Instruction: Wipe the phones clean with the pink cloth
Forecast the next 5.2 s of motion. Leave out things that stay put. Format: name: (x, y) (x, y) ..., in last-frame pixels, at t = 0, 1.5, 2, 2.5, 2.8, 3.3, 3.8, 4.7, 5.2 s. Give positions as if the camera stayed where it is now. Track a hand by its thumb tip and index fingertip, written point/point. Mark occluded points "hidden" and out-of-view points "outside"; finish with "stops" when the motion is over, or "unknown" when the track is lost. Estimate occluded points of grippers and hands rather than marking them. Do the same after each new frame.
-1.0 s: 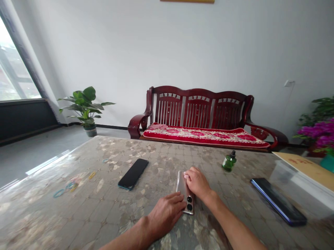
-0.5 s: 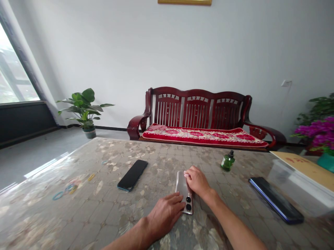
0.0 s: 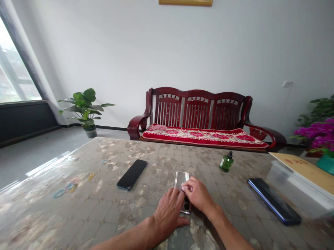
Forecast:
silver-backed smartphone: (182, 193) (171, 181) (174, 187) (180, 182) (208, 177) (263, 185) (266, 189) (269, 195) (269, 195)
small pink cloth: (185, 187) (194, 182) (194, 182) (194, 182) (194, 182) (194, 182) (194, 182) (191, 180) (191, 181)
left hand: (188, 225)/(184, 201) (161, 183)/(163, 186) (168, 178)/(165, 181) (174, 162)/(173, 167) (170, 178)/(170, 177) (168, 183)/(171, 184) (168, 184)/(171, 184) (153, 175)/(157, 168) (138, 177)/(136, 161)
right hand: (185, 188)/(182, 189) (194, 187)/(188, 168) (183, 197)/(179, 172) (187, 195)/(186, 169) (213, 190)/(214, 170) (265, 195)/(273, 181) (264, 198)/(276, 185) (193, 183)/(190, 174) (192, 181)/(189, 181)

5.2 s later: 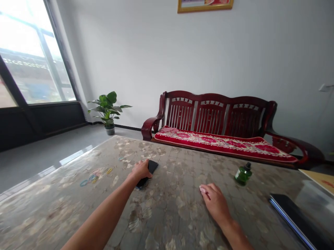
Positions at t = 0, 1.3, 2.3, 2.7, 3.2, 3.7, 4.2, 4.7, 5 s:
teal-blue smartphone: (147, 174) (187, 193) (186, 195) (185, 194) (182, 194) (178, 193) stops
small pink cloth: (203, 190) (209, 187) (202, 186) (199, 186) (187, 187) (185, 180) (183, 179) (182, 176) (179, 182)
left hand: (150, 177)/(148, 162) (182, 189)/(185, 186) (178, 224)/(187, 196) (178, 224)/(188, 200) (184, 222)/(187, 210) (186, 219)/(189, 214) stops
right hand: (203, 190)/(200, 189) (205, 187)/(202, 186) (204, 189)/(200, 187) (203, 190)/(199, 188) (194, 194)/(191, 194) (193, 185)/(189, 188) (192, 182)/(189, 186) (191, 180)/(189, 183) (189, 185)/(186, 189)

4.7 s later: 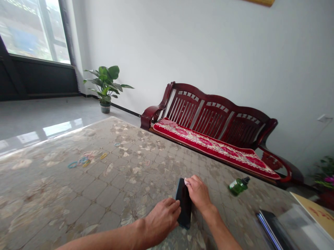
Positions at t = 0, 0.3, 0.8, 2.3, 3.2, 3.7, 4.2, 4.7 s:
small pink cloth: (187, 181) (184, 187) (181, 186) (182, 192) (190, 185) (191, 184) (187, 185) (182, 183)
right hand: (189, 182)/(185, 185) (186, 187)/(182, 190) (185, 185)/(180, 189) (186, 192)/(182, 197) (193, 185)/(189, 189) (193, 184)/(189, 188) (190, 185)/(186, 189) (186, 183)/(181, 187)

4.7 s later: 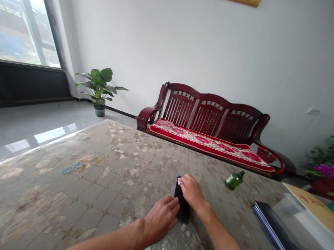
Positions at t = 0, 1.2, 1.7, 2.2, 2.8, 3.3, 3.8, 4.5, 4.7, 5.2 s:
teal-blue smartphone: (182, 199) (182, 198) (179, 195) (185, 185) stops
small pink cloth: (180, 181) (185, 183) (193, 184) (203, 182) (201, 183) (200, 187) (186, 180) (183, 181) (194, 185) (196, 187)
left hand: (178, 220)/(180, 214) (179, 220)/(179, 211) (178, 219)/(179, 206) (196, 202)/(194, 200) (179, 196)/(180, 181) (171, 193)/(175, 193) (172, 193)/(175, 196) (173, 193)/(174, 196) stops
right hand: (183, 181)/(179, 186) (187, 184)/(183, 187) (194, 184)/(192, 181) (205, 181)/(202, 178) (203, 182)/(200, 180) (201, 186)/(197, 188) (188, 180)/(184, 184) (187, 181)/(183, 185) (195, 185)/(192, 188) (198, 187)/(194, 190)

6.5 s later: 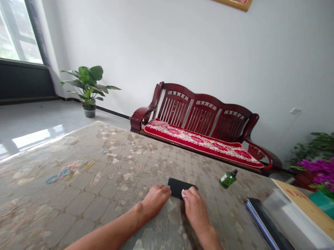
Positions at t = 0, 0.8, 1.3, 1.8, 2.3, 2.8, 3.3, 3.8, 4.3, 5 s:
small pink cloth: (184, 194) (186, 187) (178, 183) (176, 182) (194, 192) (196, 196) (183, 195) (178, 189) (189, 188) (190, 186)
left hand: (167, 196)/(170, 198) (166, 197)/(168, 199) (166, 196)/(168, 198) (166, 196)/(168, 199) (167, 196)/(168, 199) (167, 196)/(168, 199) (167, 196)/(168, 199) (169, 201)/(169, 203) (170, 200)/(175, 191) (172, 200)/(173, 191)
right hand: (188, 195)/(183, 198) (188, 187)/(183, 190) (180, 183)/(176, 187) (180, 182)/(176, 185) (196, 191)/(192, 192) (199, 197)/(194, 199) (187, 196)/(182, 199) (181, 190)/(176, 194) (191, 189)/(186, 189) (191, 185)/(187, 187)

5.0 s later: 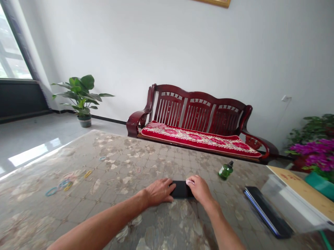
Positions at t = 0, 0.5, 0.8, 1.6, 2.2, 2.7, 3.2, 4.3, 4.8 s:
teal-blue smartphone: (180, 189) (182, 186) (180, 180) (179, 180) (178, 181) (177, 181) (178, 181) (191, 177) (184, 175)
small pink cloth: (189, 182) (192, 176) (199, 170) (190, 172) (188, 173) (182, 175) (187, 174) (200, 174) (195, 171)
left hand: (173, 198)/(173, 189) (173, 190)/(173, 189) (172, 177)/(169, 181) (173, 179)/(171, 182) (172, 179)/(171, 182) (172, 180)/(172, 182) (172, 179)/(171, 183) (194, 176)/(192, 178) (182, 172)/(182, 174)
right hand: (190, 182)/(187, 183) (190, 175)/(189, 177) (198, 169)/(195, 169) (192, 172)/(187, 174) (189, 174)/(185, 176) (185, 175)/(180, 178) (191, 175)/(186, 177) (200, 171)/(197, 172) (196, 171)/(191, 170)

